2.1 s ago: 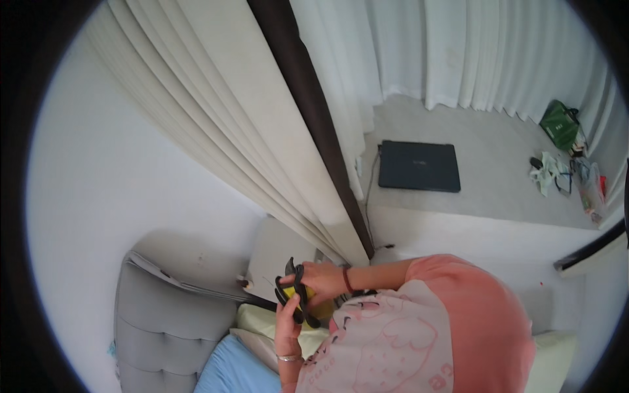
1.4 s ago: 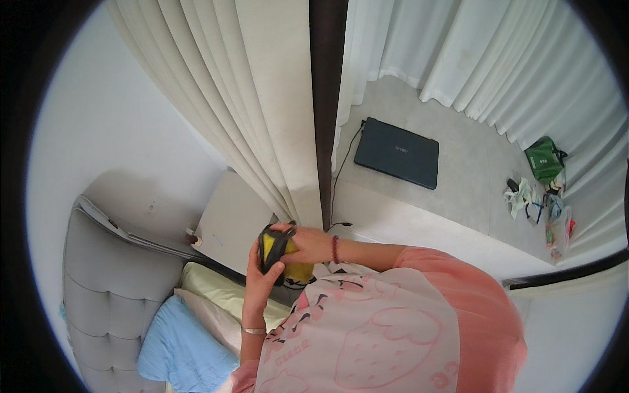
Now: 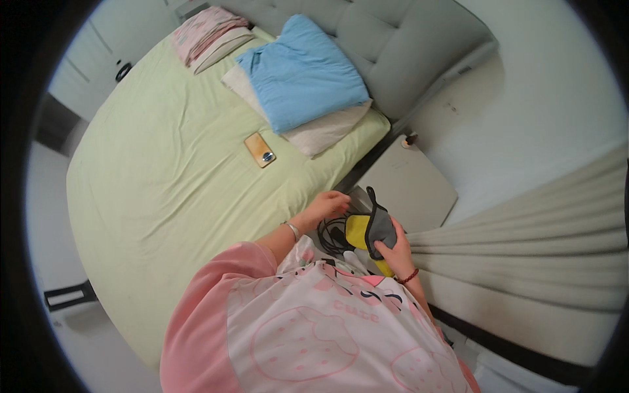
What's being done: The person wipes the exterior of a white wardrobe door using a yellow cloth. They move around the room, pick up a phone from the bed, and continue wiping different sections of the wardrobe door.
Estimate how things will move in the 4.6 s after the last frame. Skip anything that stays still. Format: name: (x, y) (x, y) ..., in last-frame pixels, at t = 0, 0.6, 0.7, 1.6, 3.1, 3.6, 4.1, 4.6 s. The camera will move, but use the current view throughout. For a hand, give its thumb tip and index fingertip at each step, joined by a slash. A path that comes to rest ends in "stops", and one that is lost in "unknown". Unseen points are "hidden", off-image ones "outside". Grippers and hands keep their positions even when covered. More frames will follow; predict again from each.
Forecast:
yellow and grey cloth: (371, 232) (346, 221) (347, 225) (344, 199) (218, 279) (170, 329) (163, 373) (159, 391)
gold smartphone: (259, 149) (261, 152) (260, 152) (265, 184) (182, 316) (196, 379) outside outside
left hand: (348, 199)/(349, 204) (275, 168)/(263, 176) (277, 166)/(261, 174) (281, 194)/(279, 201) (199, 301)/(206, 311) (204, 362)/(214, 362) outside outside
right hand: (377, 244)/(390, 218) (352, 232)/(364, 209) (352, 235)/(365, 214) (351, 208)/(358, 183) (225, 260)/(219, 262) (155, 308)/(159, 318) (146, 361)/(153, 368) (144, 382)/(151, 389)

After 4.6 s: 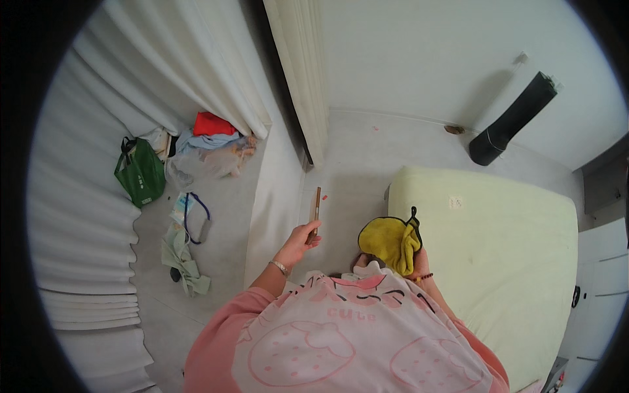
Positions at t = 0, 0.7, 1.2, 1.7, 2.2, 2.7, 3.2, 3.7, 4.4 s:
yellow and grey cloth: (390, 243) (405, 165) (418, 207) (449, 183) (507, 185) (546, 188) (557, 202) (563, 215) (573, 190)
gold smartphone: (316, 211) (316, 167) (342, 119) (405, 110) (489, 131) (546, 157) (553, 178) (577, 218) (566, 230)
left hand: (317, 222)/(316, 232) (321, 167)/(319, 172) (337, 123)/(333, 127) (397, 115)/(392, 117) (480, 133)/(476, 135) (537, 162)/(533, 158) (548, 180)/(544, 176) (575, 217)/(571, 213) (577, 185)/(573, 190)
right hand: (415, 234)/(401, 229) (421, 158)/(409, 155) (433, 208)/(426, 201) (463, 188)/(456, 181) (515, 193)/(513, 185) (553, 200)/(551, 193) (561, 213)/(561, 206) (566, 225)/(565, 221) (568, 218)/(562, 216)

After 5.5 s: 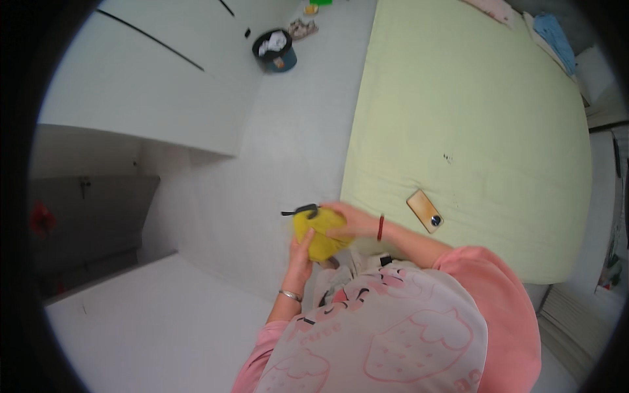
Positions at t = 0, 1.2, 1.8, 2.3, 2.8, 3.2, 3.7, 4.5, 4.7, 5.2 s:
yellow and grey cloth: (320, 231) (219, 185) (212, 136) (179, 80) hidden hidden hidden (115, 109) (141, 102) (221, 67)
left hand: (310, 231)/(312, 225) (190, 206)/(194, 201) (204, 133)/(216, 128) (154, 78)/(166, 65) unknown
right hand: (328, 233)/(321, 207) (225, 171)/(228, 165) (206, 132)/(211, 133) (220, 119)/(222, 128) (202, 106)/(205, 114) (203, 111)/(205, 120) (168, 119)/(173, 128) (114, 120)/(121, 102) (134, 103)/(140, 94) (195, 85)/(208, 81)

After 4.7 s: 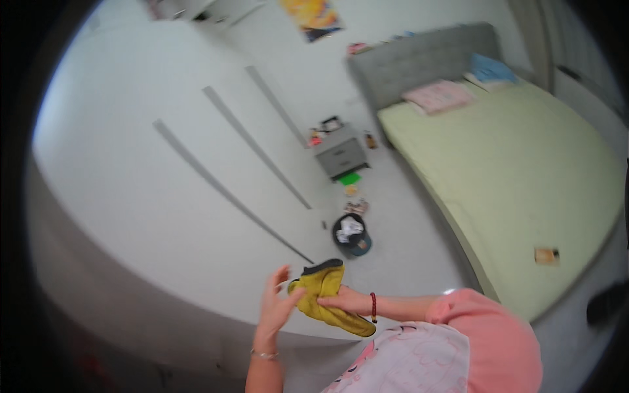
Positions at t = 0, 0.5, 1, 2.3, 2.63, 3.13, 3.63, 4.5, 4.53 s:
yellow and grey cloth: (324, 297) (414, 238) (411, 247) (434, 266) (443, 254) (441, 246) (337, 250) (83, 188) (91, 187)
left hand: (294, 289)/(284, 271) (369, 280)/(375, 273) (425, 268)/(413, 248) (411, 274)/(418, 281) (428, 238)/(440, 237) (441, 250)/(430, 237) (254, 257)/(235, 246) (178, 263)/(178, 258) (179, 263)/(179, 258)
right hand: (320, 298)/(311, 290) (401, 260)/(398, 257) (419, 245)/(402, 247) (422, 271)/(419, 278) (426, 266)/(417, 264) (442, 236)/(426, 241) (320, 234)/(311, 241) (76, 209)/(63, 186) (79, 209)/(68, 185)

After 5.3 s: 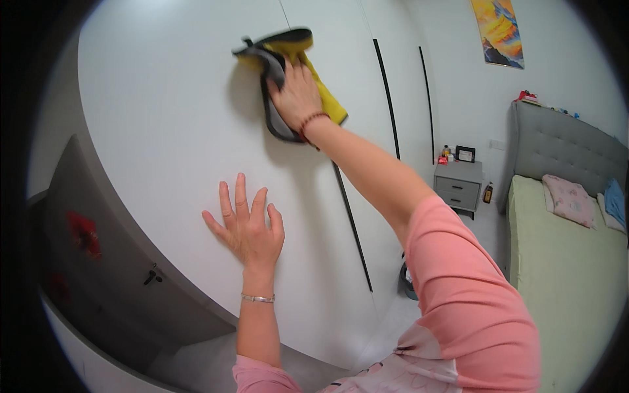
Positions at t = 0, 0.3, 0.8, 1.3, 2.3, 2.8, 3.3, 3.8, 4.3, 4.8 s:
yellow and grey cloth: (293, 84) (303, 152) (330, 95) (306, 107) (391, 351) outside outside outside outside outside
left hand: (265, 208)/(265, 193) (257, 204)/(258, 194) (256, 213)/(255, 197) (270, 205)/(270, 178) (379, 314)/(387, 309) (398, 367)/(413, 378) outside outside outside outside
right hand: (266, 83)/(288, 54) (298, 154)/(304, 117) (302, 106)/(312, 81) (297, 94)/(281, 89) (414, 330)/(402, 325) (442, 376)/(425, 374) outside outside outside outside

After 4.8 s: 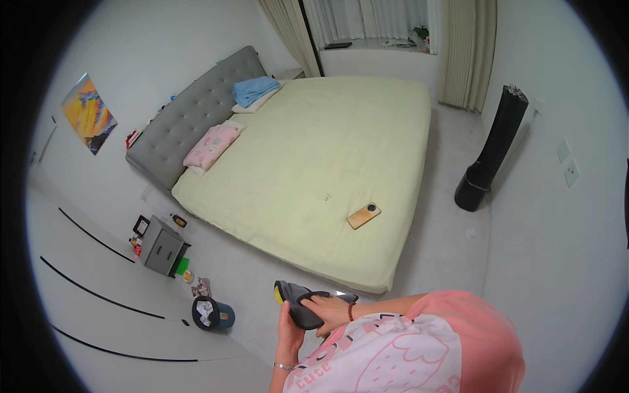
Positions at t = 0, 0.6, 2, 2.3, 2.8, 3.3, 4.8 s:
yellow and grey cloth: (303, 305) (304, 303) (296, 310) (305, 326) (297, 318) (279, 309) (280, 342)
left hand: (285, 302)/(298, 295) (292, 310)/(292, 304) (271, 306)/(274, 302) (293, 309)/(293, 306) (289, 316)/(290, 311) (238, 308)/(239, 303) (254, 352)/(249, 352)
right hand: (318, 330)/(304, 301) (315, 287)/(311, 289) (308, 317)/(300, 315) (303, 313)/(299, 305) (303, 314)/(294, 305) (331, 297)/(322, 290) (300, 317)/(307, 312)

